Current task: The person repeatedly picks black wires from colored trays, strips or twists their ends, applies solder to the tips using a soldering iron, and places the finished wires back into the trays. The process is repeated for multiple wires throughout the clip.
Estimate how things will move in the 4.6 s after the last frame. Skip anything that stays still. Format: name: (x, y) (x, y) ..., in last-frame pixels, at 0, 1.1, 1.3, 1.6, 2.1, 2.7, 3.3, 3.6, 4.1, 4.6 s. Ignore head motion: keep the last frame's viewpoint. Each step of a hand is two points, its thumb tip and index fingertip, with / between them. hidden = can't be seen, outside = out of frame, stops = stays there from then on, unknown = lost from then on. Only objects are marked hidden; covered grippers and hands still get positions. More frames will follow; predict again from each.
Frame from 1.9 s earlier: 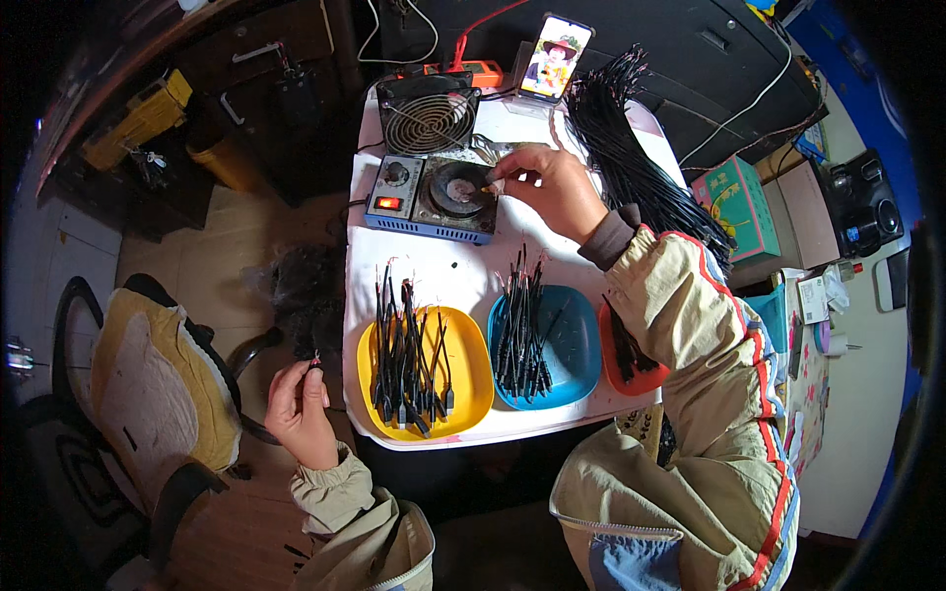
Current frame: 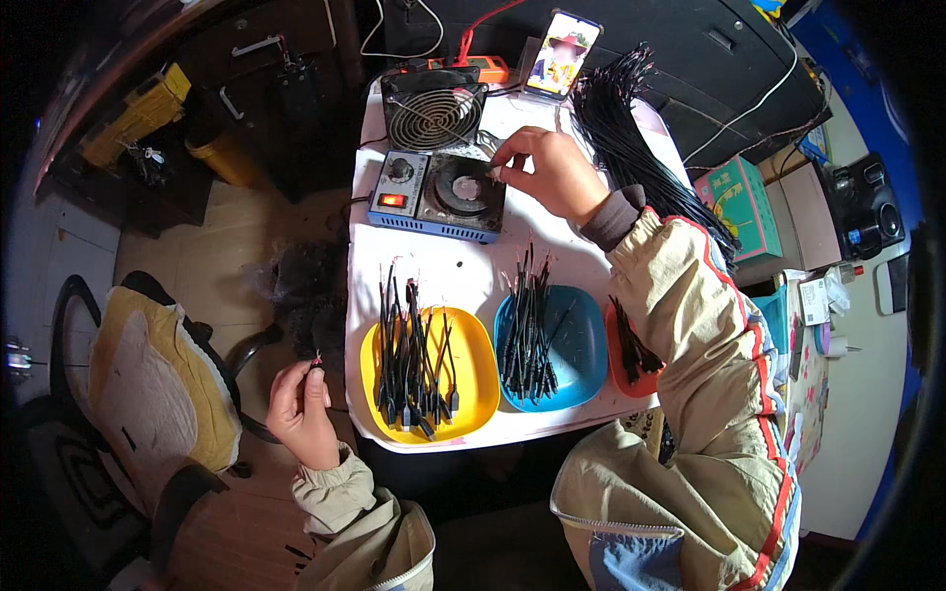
black multi-lead cable: (318, 361) (342, 391) (364, 454) (495, 556) (617, 544) (721, 422) hidden hidden hidden hidden
small yellow solder scraper: (491, 174) (513, 196) stops
black connector wire bunch: hidden hidden hidden hidden hidden hidden hidden (409, 315) (450, 394) (533, 448)
short black connector wire: hidden hidden hidden hidden hidden hidden hidden hidden (506, 292) (563, 459)
left hand: (315, 372)/(310, 362) (340, 404)/(335, 390) (367, 463)/(352, 454) (485, 551)/(485, 566) (635, 574)/(641, 548) (535, 460)/(537, 441) (430, 308)/(410, 308) (415, 317)/(404, 312) (457, 410)/(465, 404) (531, 452)/(545, 432)
right hand: (500, 175)/(498, 166) (537, 169)/(535, 166) (567, 248)/(554, 234) (585, 475)/(568, 460) (577, 571)/(574, 556) (712, 433)/(703, 438) (619, 445)/(617, 443) (556, 340)/(553, 338) (510, 296)/(517, 294) (574, 442)/(581, 434)

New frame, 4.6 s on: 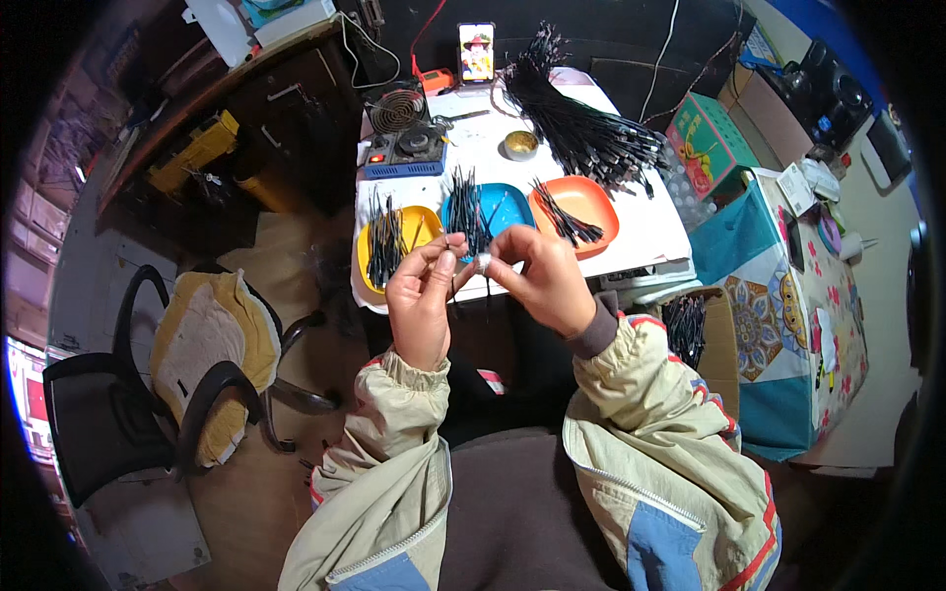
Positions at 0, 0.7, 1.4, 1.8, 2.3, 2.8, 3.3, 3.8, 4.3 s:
black connector wire bunch: (448, 254) (498, 273) (504, 280) (508, 305) (509, 299) (510, 297) (498, 279) (491, 262) (495, 252)
short black connector wire: (488, 281) (503, 270) (508, 278) hidden hidden hidden hidden hidden hidden
short black connector wire: hidden hidden hidden hidden hidden hidden hidden (554, 206) (511, 270)
left hand: (445, 255)/(455, 242) (491, 279)/(497, 270) (496, 291)/(501, 280) (491, 302)/(509, 299) (502, 305)/(505, 298) (501, 300)/(514, 301) (496, 286)/(499, 283) (489, 270)/(496, 268) (491, 259)/(500, 251)
right hand: (489, 260)/(498, 258) (518, 275)/(517, 261) (522, 270)/(517, 266) (522, 286)/(511, 274) (523, 284)/(516, 283) (523, 284)/(518, 283) (528, 254)/(527, 255) (564, 208)/(568, 207) (513, 283)/(521, 284)

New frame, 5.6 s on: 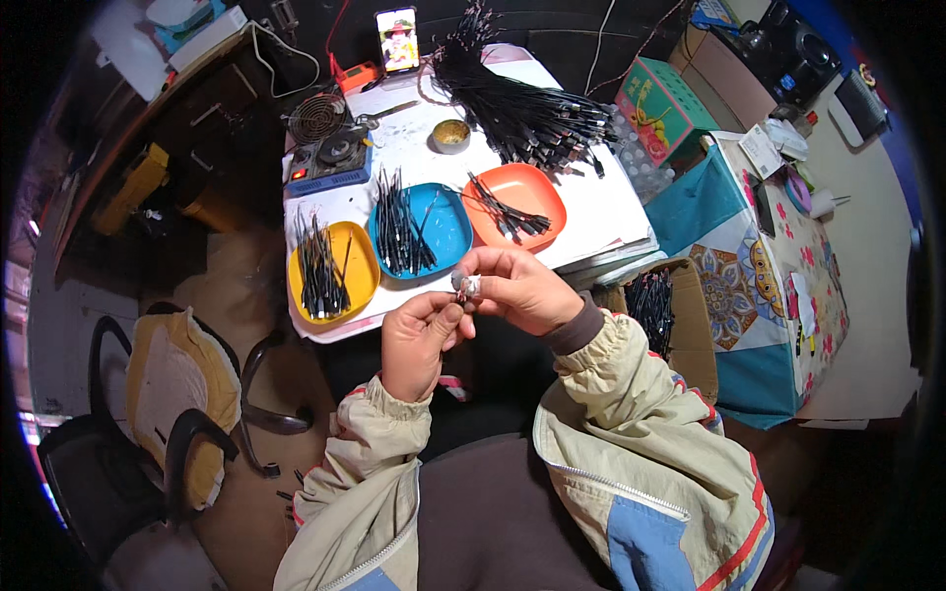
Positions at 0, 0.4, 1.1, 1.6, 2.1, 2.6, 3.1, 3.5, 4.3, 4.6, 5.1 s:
black connector wire bunch: (461, 298) (452, 280) (458, 309) (461, 309) (448, 296) (427, 270) (397, 323) (419, 321) (432, 332) (443, 338) (457, 344)
long black USB cable: hidden hidden hidden hidden (522, 88) (533, 94) (471, 336) (436, 319) hidden hidden hidden
left hand: (457, 305)/(469, 300) (448, 292)/(456, 285) (447, 313)/(460, 305) (459, 316)/(467, 308) (445, 303)/(455, 303) (419, 265)/(432, 249) (382, 307)/(397, 303) (407, 318)/(424, 313) (422, 340)/(441, 331) (435, 346)/(453, 342) (449, 351)/(462, 344)
right hand: (469, 282)/(459, 280) (468, 265)/(457, 271) (469, 296)/(461, 288) (465, 282)/(450, 279) (527, 91)/(531, 88) (548, 122)/(553, 121) (483, 355)/(479, 342) (450, 309)/(444, 297) (466, 321)/(451, 306) (461, 324)/(447, 318) (456, 319)/(445, 310)

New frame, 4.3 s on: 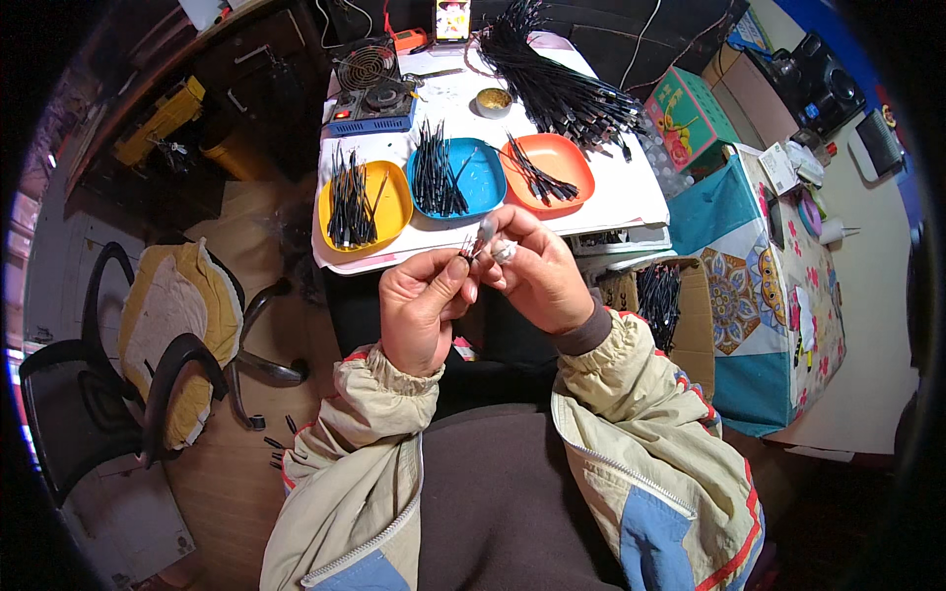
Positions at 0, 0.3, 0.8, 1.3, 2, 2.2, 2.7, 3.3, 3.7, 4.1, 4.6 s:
black connector wire bunch: (467, 256) (477, 263) (487, 274) (486, 273) (483, 273) (487, 283) (500, 300) (494, 283) (503, 291) (501, 294) (501, 308)
left hand: (457, 262)/(475, 257) (468, 270)/(486, 270) (480, 279)/(493, 275) (482, 277)/(492, 281) (476, 280)/(487, 287) (476, 287)/(488, 296) (493, 304)/(500, 313) (489, 297)/(487, 282) (491, 304)/(495, 286) (492, 305)/(499, 295) (492, 316)/(497, 312)
right hand: (503, 247)/(488, 234) (498, 250)/(483, 245) (491, 248)/(479, 241) (498, 245)/(492, 241) (528, 222)/(524, 248) (520, 276)/(516, 251) (519, 305)/(517, 284) (527, 289)/(528, 265) (515, 288)/(511, 302) (521, 302)/(520, 283) (525, 309)/(515, 283)

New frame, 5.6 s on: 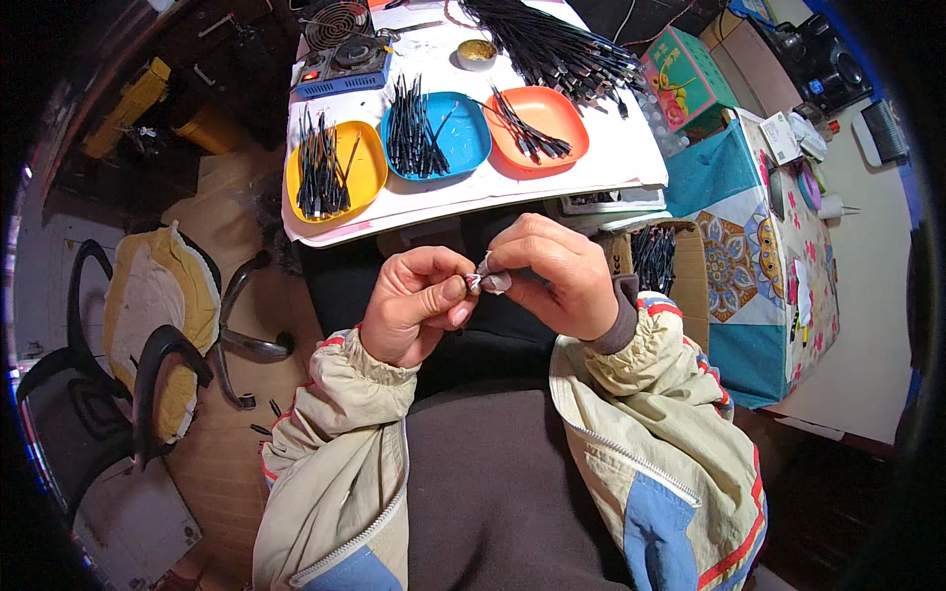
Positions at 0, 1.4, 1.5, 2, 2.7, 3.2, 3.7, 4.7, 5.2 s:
black connector wire bunch: (475, 281) (488, 282) (490, 282) (486, 262) (490, 43) (477, 54) (462, 56) (339, 64) (340, 65)
left hand: (458, 285)/(472, 274) (468, 281)/(490, 279) (472, 281)/(494, 277) (476, 272)/(483, 258) (472, 45)/(477, 40) (464, 62)/(466, 62) (457, 58)/(456, 53) (331, 64)/(334, 58) (331, 65)/(333, 57)
right hand: (497, 286)/(495, 265) (508, 284)/(507, 264) (507, 280)/(510, 265) (505, 275)/(506, 249) (472, 258)/(465, 263) (473, 263)/(463, 267) (471, 265)/(461, 270) (464, 261)/(456, 267) (463, 262)/(454, 267)

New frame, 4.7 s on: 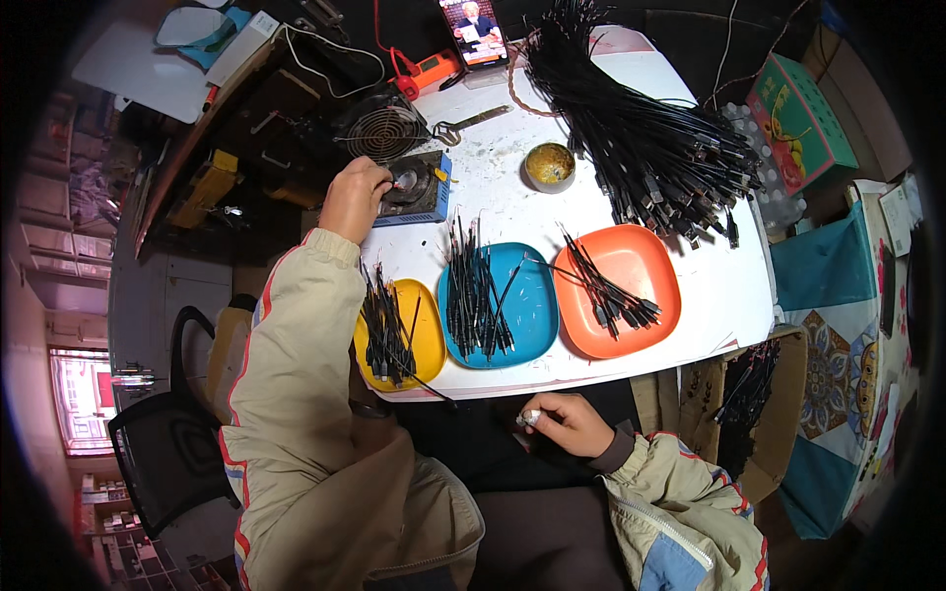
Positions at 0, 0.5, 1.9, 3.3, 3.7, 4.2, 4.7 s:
black connector wire bunch: (395, 183) (396, 183) (837, 421) hidden hidden hidden hidden
short black connector wire: hidden hidden hidden (384, 286) (376, 335) (391, 382) (433, 405)
short black connector wire: hidden hidden hidden hidden (500, 257) (504, 239) (460, 424)
left hand: (385, 185)/(387, 177) (385, 185)/(387, 175) outside (386, 291)/(386, 289) (378, 340)/(391, 336) (389, 389)/(400, 382) (427, 413)/(439, 393)
right hand: (532, 418)/(524, 420) (531, 419)/(523, 420) (812, 436)/(802, 438) (502, 260)/(518, 261) (503, 259)/(520, 258) (503, 242)/(512, 237) (463, 425)/(469, 414)

